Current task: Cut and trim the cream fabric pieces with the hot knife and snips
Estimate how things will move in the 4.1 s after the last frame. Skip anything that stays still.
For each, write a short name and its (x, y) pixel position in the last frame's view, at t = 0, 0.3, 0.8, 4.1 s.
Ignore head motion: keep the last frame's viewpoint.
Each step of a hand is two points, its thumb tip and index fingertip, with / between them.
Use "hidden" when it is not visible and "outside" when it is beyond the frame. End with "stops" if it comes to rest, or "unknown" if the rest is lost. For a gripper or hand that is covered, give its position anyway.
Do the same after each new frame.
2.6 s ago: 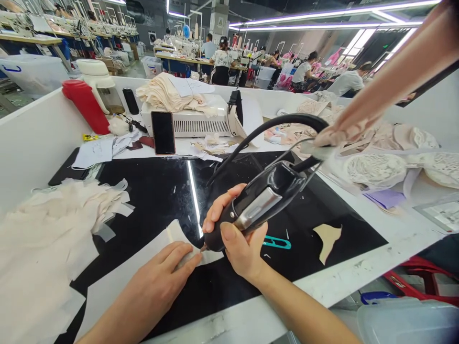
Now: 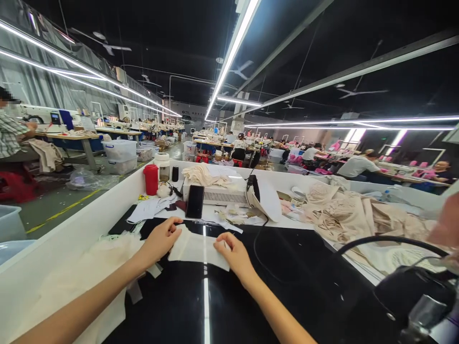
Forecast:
left hand: (182, 228)/(182, 224) (185, 236)/(183, 231) (93, 267)/(81, 277) outside
right hand: (214, 244)/(217, 245) (219, 244)/(216, 236) (206, 264)/(202, 263) outside

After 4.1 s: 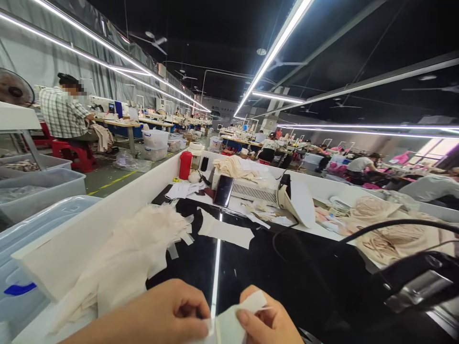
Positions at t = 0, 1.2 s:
cream fabric piece: (224, 230) (214, 227)
cream fabric piece: (233, 323) (193, 298)
left hand: (202, 326)/(204, 333) (205, 209)/(200, 206)
right hand: (232, 302)/(239, 313) (216, 223)/(216, 223)

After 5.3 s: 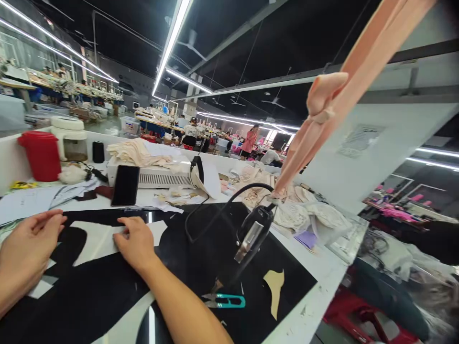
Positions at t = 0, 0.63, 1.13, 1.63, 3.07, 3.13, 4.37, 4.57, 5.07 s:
black electric hot knife: (251, 237) (251, 237) (251, 237) (251, 237) (248, 241) (246, 240) (194, 341) (194, 342) (190, 333)
cream fabric piece: (108, 240) (114, 234) (123, 236) stops
cream fabric piece: (125, 328) (125, 328) (125, 328) outside outside outside outside outside outside
right hand: (114, 236)/(116, 219) (118, 231)/(120, 216) (106, 251)/(92, 246) (146, 341)/outside (248, 247)/(241, 232) (241, 245)/(239, 229) outside/(201, 273) outside/(199, 277) outside/(197, 275)

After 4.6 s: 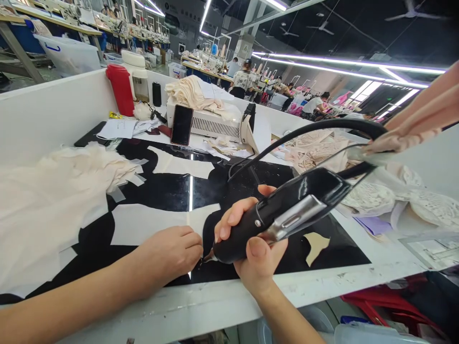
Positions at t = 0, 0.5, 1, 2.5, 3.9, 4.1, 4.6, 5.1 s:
black electric hot knife: (283, 215) (276, 210) (271, 209) (270, 205) (265, 204) (263, 203) (265, 202) (267, 202)
left hand: (196, 253)/(194, 263) (197, 250)/(200, 258) (199, 249)/(201, 257) (198, 243)/(195, 246) (185, 242)/(197, 254) stops
right hand: (249, 239)/(264, 192) (244, 230)/(260, 191) (240, 225)/(258, 187) (238, 221)/(260, 187) (237, 217)/(256, 189) (237, 216)/(255, 187) stops

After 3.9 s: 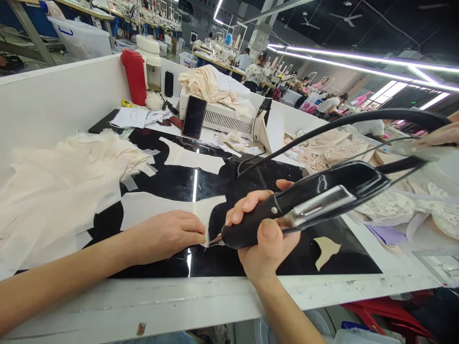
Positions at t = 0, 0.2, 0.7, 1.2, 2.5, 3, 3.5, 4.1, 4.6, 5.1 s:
black electric hot knife: (303, 204) (301, 203) (298, 202) (298, 202) (295, 204) (332, 196) (313, 193) (312, 190) (314, 191) (318, 201)
cream fabric piece: (166, 207) (166, 207) (165, 208) (166, 206) (167, 205) (159, 225) (148, 224) (148, 220) stops
left hand: (194, 235)/(206, 247) (195, 237)/(207, 247) (193, 237)/(206, 247) (196, 237)/(208, 246) (188, 230)/(209, 239) (168, 261)/(196, 285) (218, 246)/(226, 241) (212, 243)/(222, 237) stops
right hand: (263, 215)/(281, 187) (262, 214)/(280, 185) (261, 214)/(279, 184) (259, 215)/(278, 183) (257, 215)/(277, 193) (291, 198)/(305, 183) (283, 194)/(294, 189) (281, 193)/(294, 192) (283, 193)/(293, 189) (281, 203)/(295, 192)

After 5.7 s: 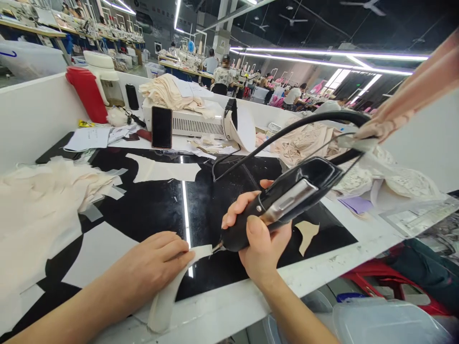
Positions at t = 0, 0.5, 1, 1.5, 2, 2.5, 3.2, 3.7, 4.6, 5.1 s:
black electric hot knife: (281, 204) (260, 195) (267, 194) (270, 200) (262, 208) (272, 205) (288, 226) (292, 234) (264, 214) (254, 209)
cream fabric piece: (118, 251) (120, 253) (121, 253) (119, 253) (118, 256) (118, 255) (132, 251) (132, 252) (138, 253) (139, 251)
left hand: (183, 259)/(196, 260) (183, 258)/(196, 259) (183, 260)/(196, 259) (184, 260)/(195, 260) (183, 258)/(198, 258) (183, 259)/(196, 259) (161, 269)/(187, 266) (180, 280)/(188, 270) (186, 317)/(192, 272) (186, 320)/(193, 273)
right hand: (248, 214)/(264, 187) (230, 203)/(248, 179) (237, 199)/(254, 179) (242, 206)/(256, 182) (232, 214)/(249, 187) (240, 211)/(257, 187) (246, 234)/(267, 206) (245, 246)/(269, 211) (227, 227)/(246, 198) (219, 221)/(238, 191)

